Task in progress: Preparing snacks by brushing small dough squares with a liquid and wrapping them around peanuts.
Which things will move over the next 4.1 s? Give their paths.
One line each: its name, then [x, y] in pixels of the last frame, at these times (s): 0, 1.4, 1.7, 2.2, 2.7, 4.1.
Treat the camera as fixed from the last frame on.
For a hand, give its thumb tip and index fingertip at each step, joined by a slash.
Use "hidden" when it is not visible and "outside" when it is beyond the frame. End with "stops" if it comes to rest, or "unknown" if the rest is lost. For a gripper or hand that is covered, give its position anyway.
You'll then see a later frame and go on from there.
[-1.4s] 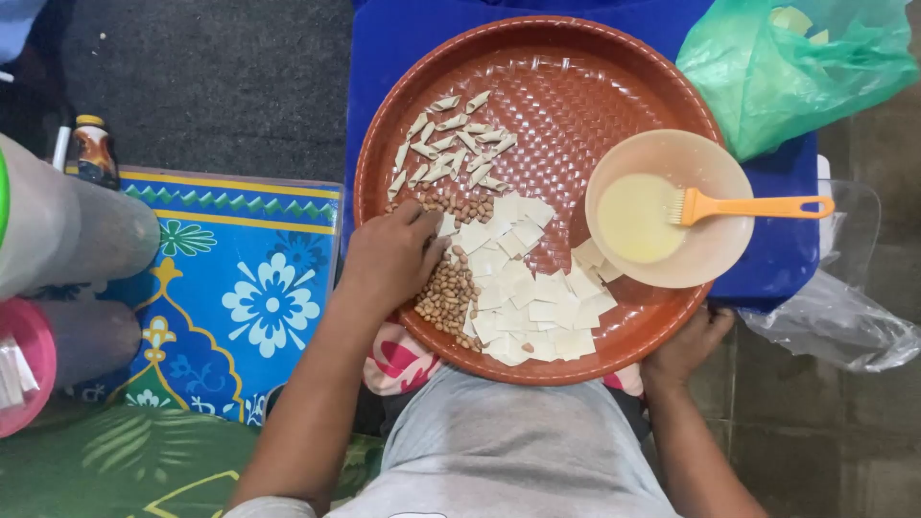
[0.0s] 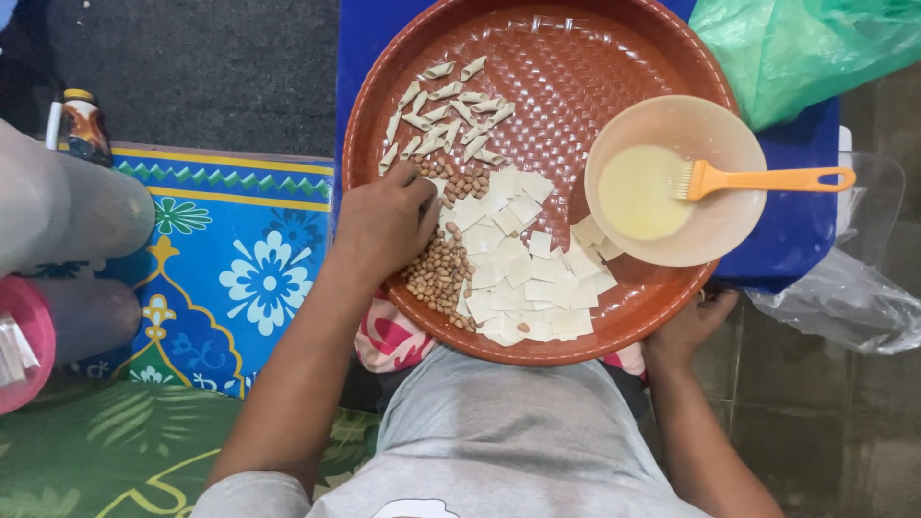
left hand: [438, 203]/[431, 200] [506, 246]/[511, 232] [541, 327]/[547, 315] [566, 312]/[571, 288] [573, 304]/[582, 292] [455, 241]/[447, 222]
right hand: [685, 284]/[708, 276] [676, 270]/[699, 270] [672, 267]/[703, 263] [664, 271]/[701, 269] [688, 274]/[702, 274] [707, 318]/[701, 320]

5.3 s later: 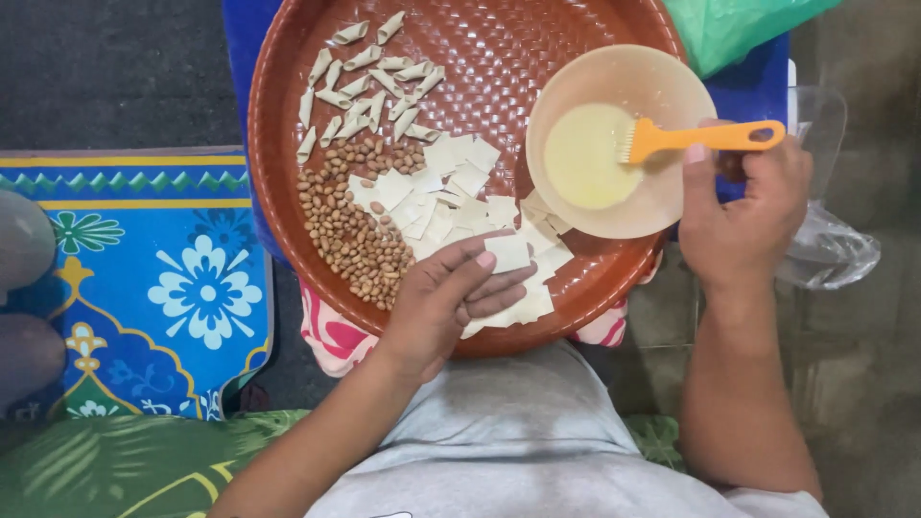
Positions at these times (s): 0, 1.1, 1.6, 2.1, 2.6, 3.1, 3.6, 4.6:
orange pastry brush: [698, 138] [758, 171] [759, 178] [757, 179] [757, 180] [760, 180] [750, 189] [697, 195]
small pale dough square: [507, 253] [584, 170] [584, 188] [578, 193] [580, 191] [562, 170] [560, 160] [569, 158]
left hand: [489, 261]/[495, 245] [574, 183]/[582, 154] [574, 195]/[581, 174] [567, 199]/[569, 183] [566, 200]/[568, 179] [550, 181]/[551, 160] [545, 172]/[542, 151] [556, 164]/[553, 149]
right hand: [703, 146]/[703, 135] [806, 192]/[817, 174] [802, 201]/[814, 183] [802, 205]/[807, 187] [804, 205]/[812, 187] [809, 211]/[819, 190] [800, 221]/[807, 200] [745, 206]/[743, 194]

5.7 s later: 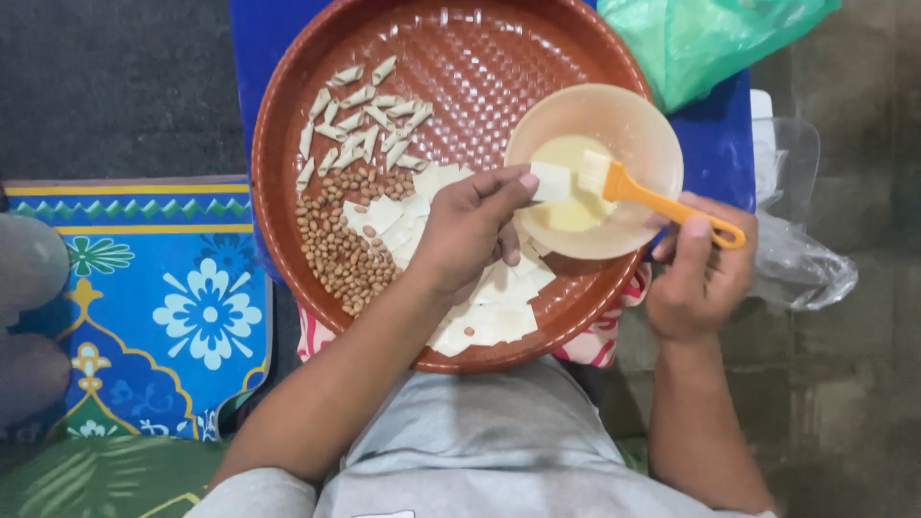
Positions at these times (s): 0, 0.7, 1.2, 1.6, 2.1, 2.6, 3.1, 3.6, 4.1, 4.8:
orange pastry brush: [658, 203] [683, 193] [699, 188] [679, 190] [672, 191] [700, 200] [708, 207] [702, 207] [705, 208] [709, 210]
small pale dough square: [550, 183] [553, 182] [559, 187] [567, 191] [568, 193] [542, 169] [545, 167] [544, 169] [541, 170] [519, 173]
left hand: [534, 182]/[539, 174] [539, 183]/[543, 175] [545, 188]/[547, 177] [552, 190]/[555, 181] [552, 198]/[555, 186] [537, 193]/[529, 178] [539, 195]/[531, 179] [538, 196]/[537, 174] [537, 195]/[534, 176] [534, 184]/[552, 170]
right hand: [702, 221]/[689, 210] [734, 211]/[716, 198] [766, 209]/[740, 193] [751, 214]/[725, 197] [742, 215]/[716, 197] [772, 239]/[747, 213] [774, 251]/[751, 222] stops

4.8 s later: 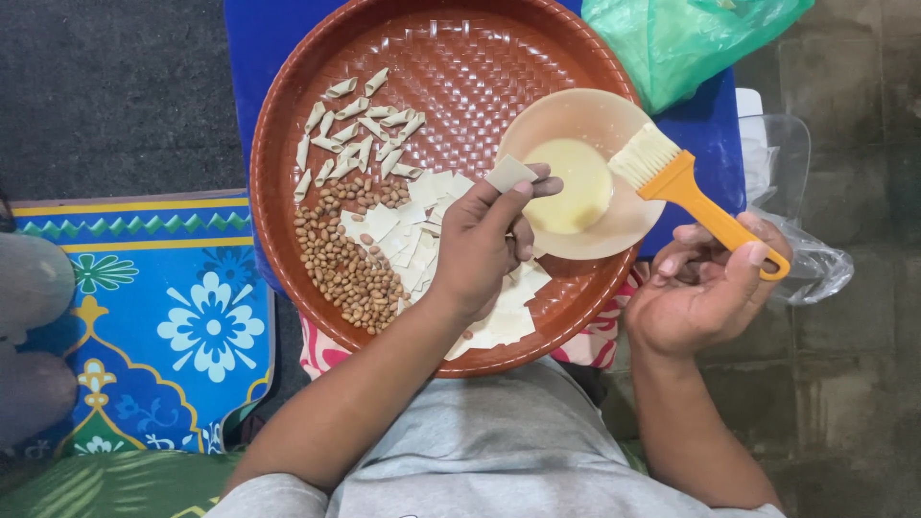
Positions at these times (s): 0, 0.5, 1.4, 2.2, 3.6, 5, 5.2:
orange pastry brush: [698, 204] [698, 205] [704, 205] [730, 211] [661, 225] [660, 226] [650, 220]
small pale dough square: [511, 176] [529, 183] [547, 196] [556, 218] [570, 217] [562, 209] [559, 214]
left hand: [526, 185]/[543, 171] [504, 180]/[562, 173] [540, 208]/[563, 182] [542, 216]/[556, 223] [523, 193]/[580, 215] [508, 188]/[565, 205] [514, 196]/[565, 212]
right hand: [760, 247]/[738, 220] [760, 248]/[737, 223] [767, 246]/[745, 221] [794, 251]/[775, 229] [721, 256]/[704, 237] [717, 255]/[702, 236] [712, 247]/[698, 223]

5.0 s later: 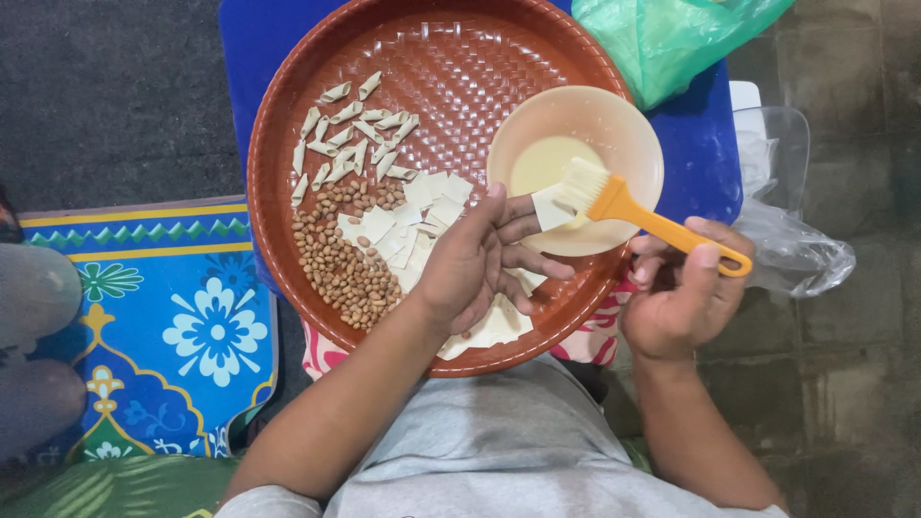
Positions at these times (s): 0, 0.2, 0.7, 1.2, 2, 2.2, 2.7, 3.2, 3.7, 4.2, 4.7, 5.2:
orange pastry brush: [652, 222] [642, 216] [642, 220] [646, 222] [656, 221] [658, 222] [675, 220] [671, 223] [663, 214] [651, 193] [661, 212] [546, 260]
small pale dough square: [554, 207] [552, 212] [550, 210] [550, 211] [551, 212] [557, 215] [562, 215] [554, 209] [510, 218] [413, 255] [418, 257] [476, 250]
left hand: [499, 188]/[558, 204] [506, 195]/[558, 210] [527, 227]/[546, 214] [536, 224]/[550, 214] [538, 224]/[547, 209] [544, 229]/[556, 217] [549, 229]/[564, 215] [542, 224]/[552, 212] [495, 234]/[514, 216] [399, 273]/[405, 257] [404, 274]/[411, 259] [458, 272]/[472, 252]
right hand: [709, 250]/[695, 231] [704, 241]/[691, 218] [704, 244]/[691, 223] [705, 248]/[690, 231] [716, 249]/[699, 231] [718, 250]/[701, 229] [737, 251]/[721, 228] [732, 253]/[714, 229] [720, 237]/[704, 220] [698, 202]/[700, 195] [719, 233]/[721, 217] [605, 275]/[602, 257]

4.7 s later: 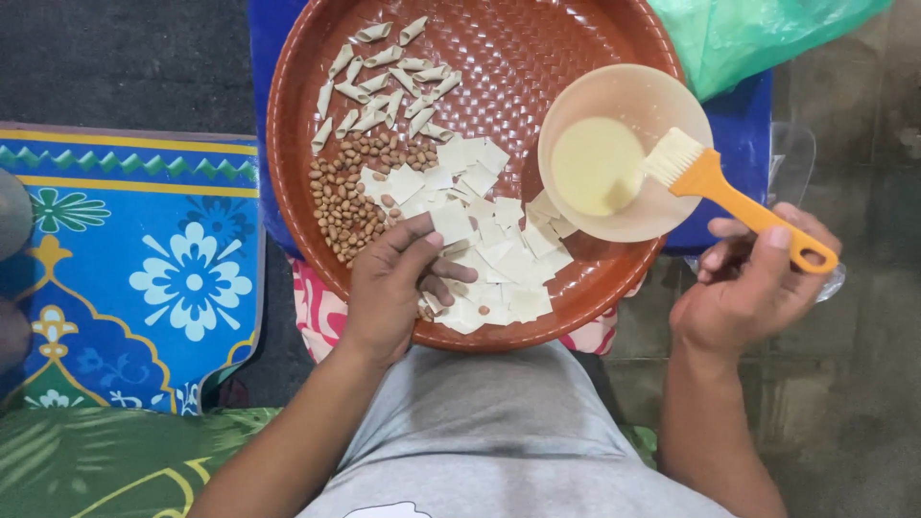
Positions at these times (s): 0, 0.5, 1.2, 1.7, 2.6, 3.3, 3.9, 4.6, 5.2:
orange pastry brush: [735, 203] [613, 238] [683, 246] [720, 183] [696, 176] stops
small pale dough square: [450, 223] [517, 223] [487, 215] [363, 188] [295, 194] [391, 210] [433, 217] [503, 243] [499, 236]
peanut: [484, 309] [484, 309] [484, 309] [484, 309] [484, 309] hidden hidden [510, 265] [498, 255]
left hand: [437, 239]/[441, 225] [499, 243]/[509, 225] [472, 231]/[473, 210] [353, 213]/[353, 200] [288, 223]/[293, 194] [379, 233]/[384, 210] [418, 241]/[424, 220] [484, 264]/[482, 249] [480, 262]/[482, 247]
right hand: [782, 232]/[780, 217] [666, 261]/[658, 244] [726, 274]/[728, 259] [757, 190]/[763, 186] [507, 249]/[507, 224] [488, 323]/[491, 314] [503, 316]/[497, 291] [514, 269]/[523, 262] [499, 258]/[505, 255]

